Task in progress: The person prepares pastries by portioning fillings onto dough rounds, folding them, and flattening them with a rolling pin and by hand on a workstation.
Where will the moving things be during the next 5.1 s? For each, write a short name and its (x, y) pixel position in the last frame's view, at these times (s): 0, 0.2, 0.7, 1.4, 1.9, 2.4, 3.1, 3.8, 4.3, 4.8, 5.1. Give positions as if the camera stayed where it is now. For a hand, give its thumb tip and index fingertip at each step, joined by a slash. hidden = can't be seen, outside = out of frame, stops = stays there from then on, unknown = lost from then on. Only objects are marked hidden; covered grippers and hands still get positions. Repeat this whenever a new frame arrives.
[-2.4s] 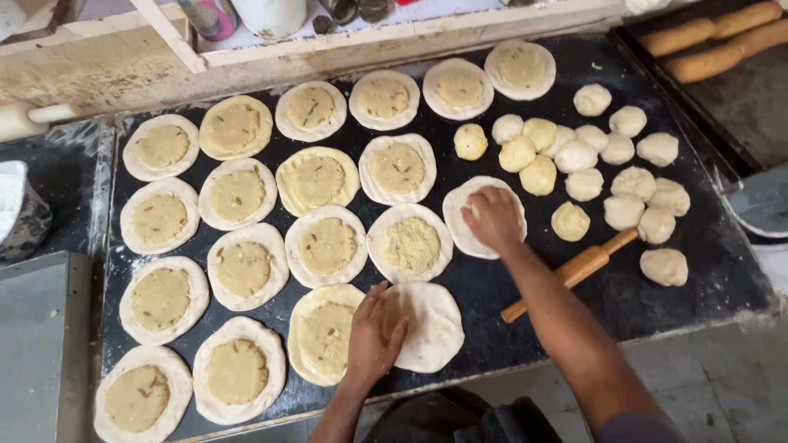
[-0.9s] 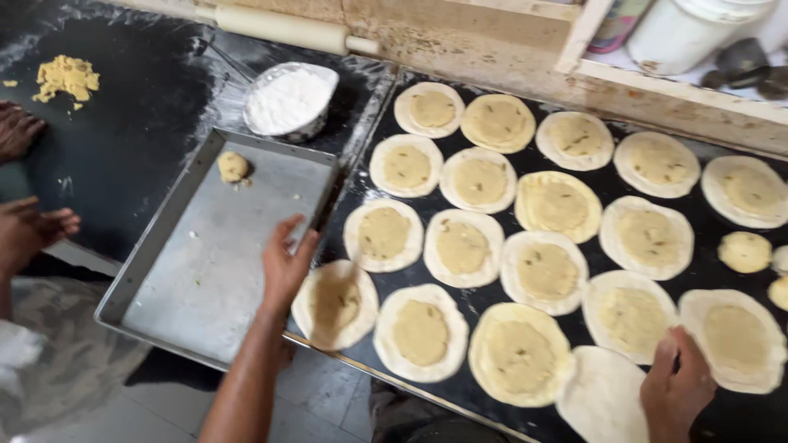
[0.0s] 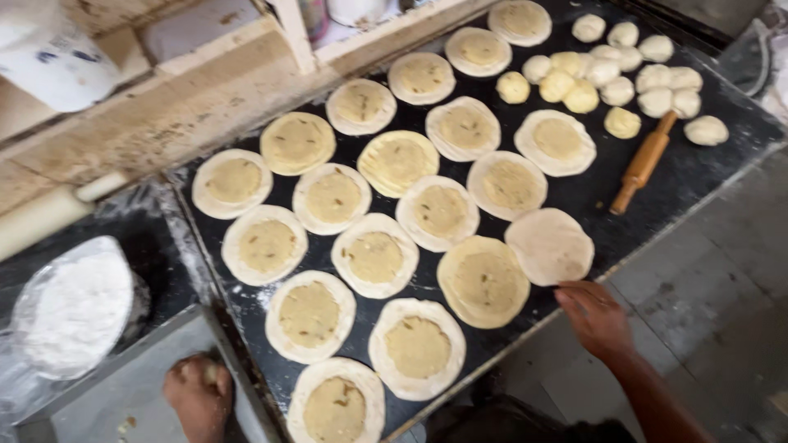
metal dough scraper with red handle: hidden hidden hidden hidden hidden outside outside outside outside (680, 203) (655, 250)
lump of yellow filling: (209, 374) (174, 393) (520, 292) (543, 267) (557, 253) stops
left hand: (213, 372)/(192, 363) (205, 370)/(183, 366) (502, 272)/(509, 248) (485, 273)/(478, 242) (480, 273)/(480, 241) (469, 258)/(484, 229) (542, 159)/(517, 140) outside outside (651, 237)/(639, 221) (628, 285)/(619, 270)
right hand: (565, 300)/(566, 293) (570, 296)/(568, 288) (584, 283)/(575, 253) (538, 250)/(518, 219) (524, 246)/(508, 206) (514, 244)/(509, 201) (551, 236)/(538, 199) (628, 210)/(598, 211) (688, 152)/(638, 162) (659, 94)/(578, 107) (589, 157)/(538, 187)

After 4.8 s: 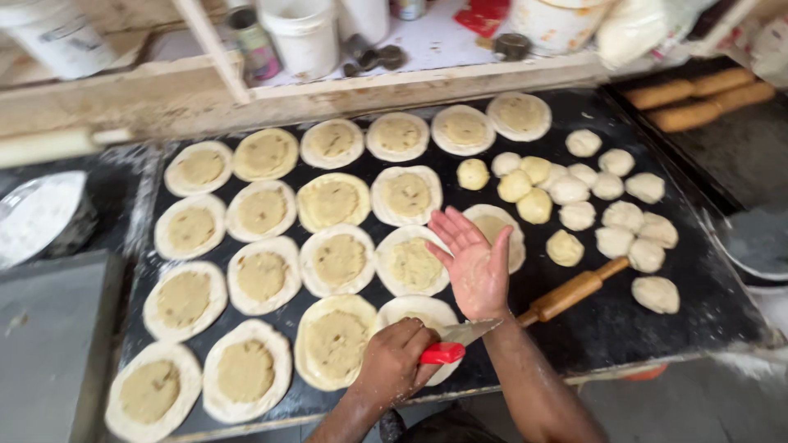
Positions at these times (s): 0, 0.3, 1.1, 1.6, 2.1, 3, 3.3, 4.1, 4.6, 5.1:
metal dough scraper with red handle: (453, 341) (418, 375) (385, 355) (424, 377) (401, 374) (341, 347) (349, 351) (437, 339) (444, 367) (413, 315)
left hand: (444, 364)/(435, 342) (412, 401)/(402, 381) (382, 375)/(369, 360) (409, 404)/(409, 382) (398, 386)/(388, 385) (337, 350)/(343, 350) (349, 353)/(353, 363) (423, 363)/(418, 348) (413, 366)/(412, 356) (404, 344)/(399, 322)
right hand: (507, 228)/(450, 212) (444, 262)/(397, 272) (460, 342)/(384, 303) (484, 326)/(411, 305) (444, 326)/(421, 328) (417, 272)/(413, 266) (419, 287)/(419, 262) (481, 259)/(404, 253) (466, 284)/(420, 279) (464, 348)/(422, 317)

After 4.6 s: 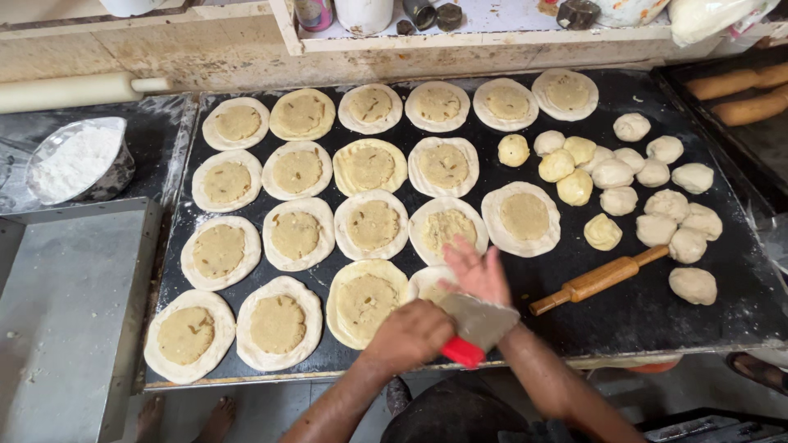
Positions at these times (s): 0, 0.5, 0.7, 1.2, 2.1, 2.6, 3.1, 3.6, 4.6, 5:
metal dough scraper with red handle: (477, 329) (451, 274) (480, 265) (486, 286) (477, 331) (489, 304) (494, 240) (481, 212) (480, 199) (498, 151)
left hand: (440, 327)/(442, 317) (434, 305)/(433, 282) (475, 313)/(462, 281) (384, 255)/(460, 261) (448, 420)/(450, 297) (419, 306)/(449, 242) (426, 252)/(462, 256) (437, 214)/(444, 213) (438, 212)/(434, 205) (458, 226)/(449, 212)
right hand: (499, 252)/(450, 246) (497, 312)/(452, 282) (506, 296)/(473, 276) (481, 291)/(490, 268) (480, 316)/(463, 307) (497, 293)/(493, 278) (498, 232)/(500, 215) (476, 221)/(492, 209) (476, 201)/(484, 189) (504, 135)/(522, 114)

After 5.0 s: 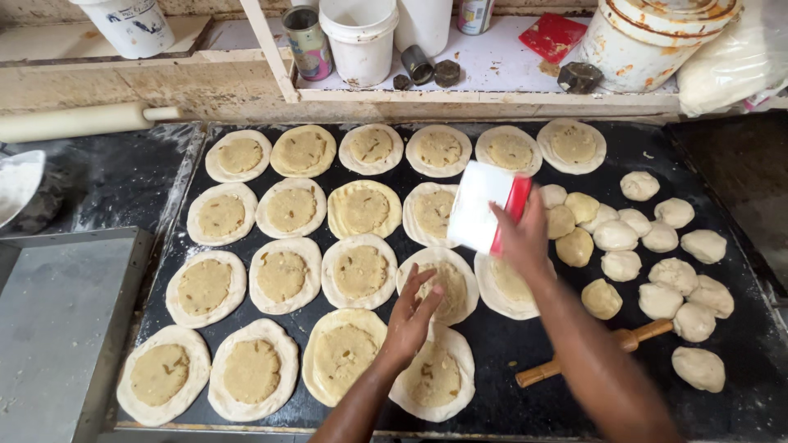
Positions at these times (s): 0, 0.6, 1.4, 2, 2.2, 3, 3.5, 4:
wooden rolling pin: (598, 351) (598, 351) (598, 351) (598, 351) (598, 351) (563, 400) (584, 419) outside
metal dough scraper with red handle: (489, 208) (499, 47) stops
left hand: (439, 290)/(434, 271) (375, 357)/(379, 341) (323, 392)/(326, 381) (422, 368)/(428, 357) (526, 381)/(524, 356) (518, 407)/(502, 396) (537, 403)/(511, 412) (521, 430)/(497, 437)
right hand: (492, 196)/(512, 175) (414, 77)/(415, 53) (340, 23)/(354, 19) (627, 198)/(614, 208) (756, 266)/(775, 246) (618, 182)/(639, 157) (512, 211)/(513, 182) (543, 334)/(553, 295)

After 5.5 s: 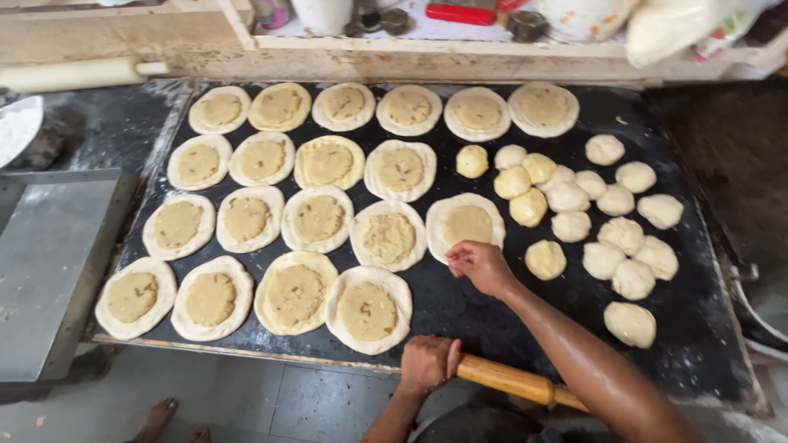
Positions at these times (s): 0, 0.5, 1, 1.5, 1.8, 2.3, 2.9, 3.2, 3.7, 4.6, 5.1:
wooden rolling pin: (504, 379) (497, 378) (507, 380) (508, 375) (514, 396) (512, 417) (514, 401) (521, 388) (530, 308) (521, 431) (513, 430)
piece of white dough: (629, 324) (629, 324) (629, 324) (630, 318) (525, 326) (522, 325) (518, 323) (519, 326) (526, 333) (516, 339) (520, 342)
left hand: (460, 345)/(449, 356) (453, 347)/(441, 356) (462, 347)/(450, 357) (465, 343)/(453, 354) (475, 351)/(461, 361) (483, 367)/(464, 369) (479, 360)/(464, 366) (483, 347)/(466, 356) (490, 269)/(470, 270) (475, 394)/(461, 399) (462, 391)/(448, 404)
right hand: (449, 263)/(446, 256) (400, 247)/(383, 233) (471, 272)/(470, 264) (620, 308)/(637, 289) (525, 334)/(533, 307) (503, 312)/(509, 287) (479, 285)/(498, 249) (484, 308)/(490, 272) (573, 264)/(580, 262) (506, 321)/(510, 303) (531, 321)/(532, 300)

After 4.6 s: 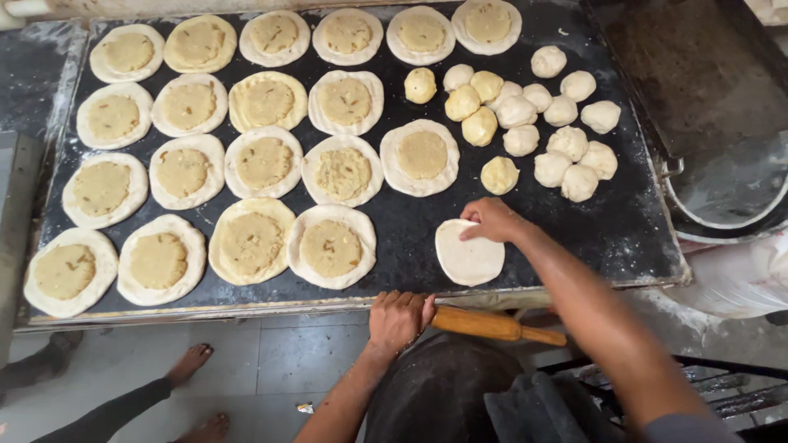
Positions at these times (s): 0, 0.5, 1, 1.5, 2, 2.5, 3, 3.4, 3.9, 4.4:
wooden rolling pin: (477, 324) (469, 325) (467, 242) (473, 264) (464, 336) (462, 330) (463, 232) (462, 244) (471, 303) (438, 337)
piece of white dough: (469, 251) (471, 246) (463, 245) (463, 245) (456, 258) (463, 250) (462, 231) (462, 231) (454, 244) (457, 262)
left hand: (433, 298)/(421, 306) (421, 298)/(409, 312) (423, 222)/(410, 228) (443, 272)/(414, 239) (426, 302)/(411, 315) (419, 296)/(408, 310) (416, 214)/(403, 219) (435, 235)/(404, 213) (430, 284)/(418, 293) (393, 310)/(383, 325)
right hand: (459, 235)/(462, 218) (479, 225)/(479, 206) (501, 204)/(505, 197) (496, 270)/(511, 233) (451, 237)/(453, 221) (472, 225)/(466, 212) (492, 193)/(501, 187) (485, 227)/(496, 197) (457, 227)/(458, 212) (446, 246)/(446, 238)

